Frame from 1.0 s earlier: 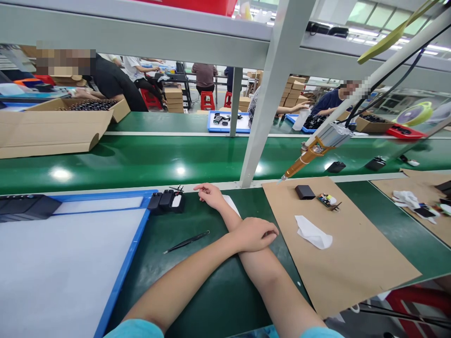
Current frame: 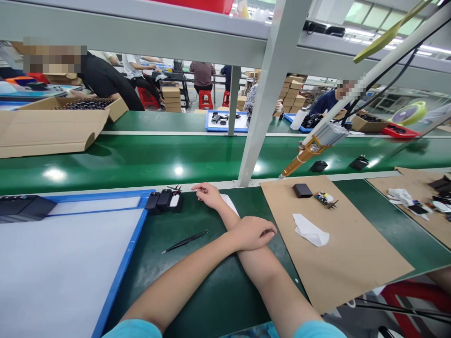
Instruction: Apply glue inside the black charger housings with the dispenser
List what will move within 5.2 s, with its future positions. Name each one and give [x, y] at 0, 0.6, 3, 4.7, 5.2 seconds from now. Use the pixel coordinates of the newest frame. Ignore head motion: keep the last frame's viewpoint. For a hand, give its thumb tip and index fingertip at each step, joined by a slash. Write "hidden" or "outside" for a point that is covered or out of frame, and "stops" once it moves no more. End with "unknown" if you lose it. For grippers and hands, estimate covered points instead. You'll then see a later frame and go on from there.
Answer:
left hand: [272, 234]/[276, 236] [269, 232]/[274, 235] [269, 231]/[267, 234] unknown

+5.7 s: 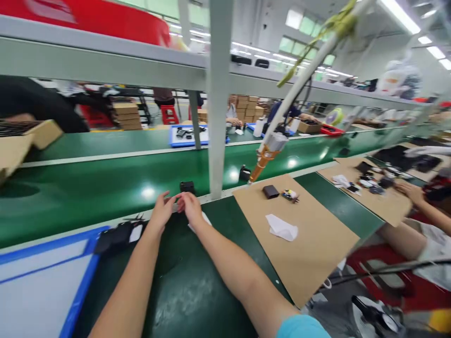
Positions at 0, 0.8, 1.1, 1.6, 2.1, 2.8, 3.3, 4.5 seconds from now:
gold glue dispenser: [266, 155] [266, 155] [266, 155] [266, 155] [266, 155] [266, 155] [266, 155] [266, 173]
black charger housing: [187, 188] [163, 195] [163, 198] [161, 198] [173, 209] [163, 217] hidden [159, 224]
black charger housing: [245, 174] [245, 174] [245, 174] [245, 174] [245, 174] [192, 183] [181, 206] [198, 277]
left hand: [174, 196]/[170, 192] [171, 198]/[159, 189] unknown
right hand: [181, 192]/[176, 197] [176, 212]/[178, 186] [178, 210]/[178, 189] [172, 204]/[175, 191] [186, 190]/[187, 188] [188, 190]/[193, 175] [176, 214]/[177, 198] [247, 195]/[246, 192]

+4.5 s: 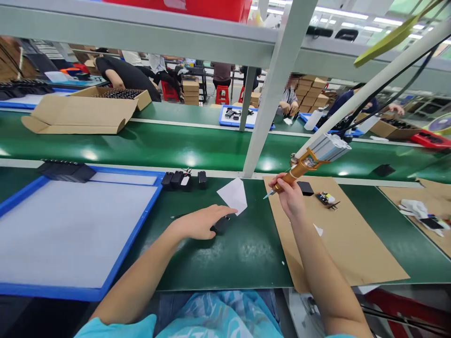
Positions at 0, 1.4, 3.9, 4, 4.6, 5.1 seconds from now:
gold glue dispenser: [307, 162] [299, 197] [276, 195] [277, 195] [293, 195] [291, 193]
black charger housing: [221, 224] [218, 246] hidden [219, 240] [217, 237] [215, 241]
left hand: [214, 234]/[239, 212] [140, 242]/[138, 229] unknown
right hand: [279, 178]/[278, 176] [271, 212]/[269, 195] [259, 219]/[250, 199] [262, 220]/[250, 199] [269, 218]/[255, 200] [268, 218]/[255, 206]

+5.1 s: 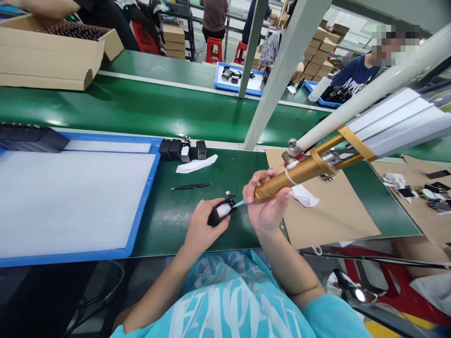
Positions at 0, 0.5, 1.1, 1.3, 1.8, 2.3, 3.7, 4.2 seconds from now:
gold glue dispenser: [321, 160] [320, 160] [316, 159] [314, 159] [317, 159] [319, 160] [321, 162] [309, 168]
black charger housing: [221, 211] [222, 210] [229, 209] [228, 209] [215, 206] [222, 207] [207, 211] [102, 159]
left hand: [225, 215]/[224, 201] [225, 214]/[224, 201] [235, 213]/[232, 199] [235, 213]/[231, 199] [221, 207]/[220, 193] [227, 207]/[230, 201] [197, 196]/[213, 190] [119, 160]/[102, 149]
right hand: [288, 187]/[268, 176] [290, 187]/[269, 169] [283, 188]/[260, 176] [284, 186]/[261, 171] [296, 184]/[271, 166] [303, 183]/[280, 168] [308, 183]/[288, 167] [305, 187]/[288, 169]

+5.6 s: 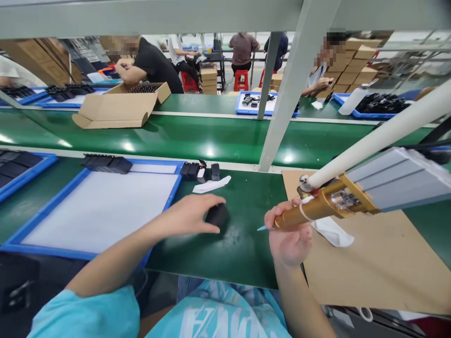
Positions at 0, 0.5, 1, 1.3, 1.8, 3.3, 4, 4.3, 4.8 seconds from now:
gold glue dispenser: [328, 202] [330, 196] [331, 195] [326, 196] [301, 199] [299, 197] [308, 191] stops
black charger housing: [217, 217] [209, 237] [209, 239] [210, 238] [213, 240] [223, 235] [216, 231] [220, 232] [227, 233]
left hand: [220, 225]/[227, 199] [220, 235]/[223, 222] [213, 243]/[213, 218] [209, 232]/[212, 222] [222, 241]/[220, 225] [235, 238]/[231, 223] [219, 219]/[228, 212] [228, 232]/[232, 224] [230, 236]/[231, 224]
right hand: [310, 225]/[293, 204] [309, 224]/[293, 202] [306, 221]/[292, 201] [299, 222]/[287, 200] [264, 227]/[253, 199] [263, 225]/[248, 205] [288, 221]/[269, 191] [290, 219]/[272, 194] [290, 220]/[274, 193]

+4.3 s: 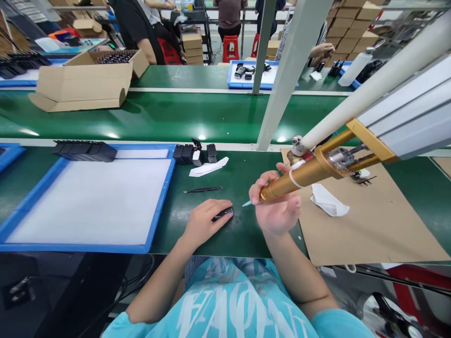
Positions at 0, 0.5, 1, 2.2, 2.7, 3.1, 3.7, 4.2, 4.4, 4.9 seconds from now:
gold glue dispenser: [324, 162] [323, 164] [318, 168] hidden [307, 176] [302, 179] [313, 171] [324, 166] [323, 163] [326, 159]
black charger housing: [223, 214] [228, 214] [231, 217] [210, 208] [153, 208] [144, 210] [112, 150] stops
black charger housing: [179, 153] [179, 153] [179, 153] [179, 153] [179, 153] [179, 153] [179, 153] [179, 153] [175, 156] [208, 221]
left hand: [230, 213]/[233, 205] [232, 217]/[232, 205] [231, 218]/[235, 206] [203, 199]/[211, 189] [120, 196]/[148, 184] [107, 206]/[140, 183] [126, 154]/[112, 140] [180, 161]/[179, 139] [181, 164]/[181, 146] [210, 233]/[224, 206]

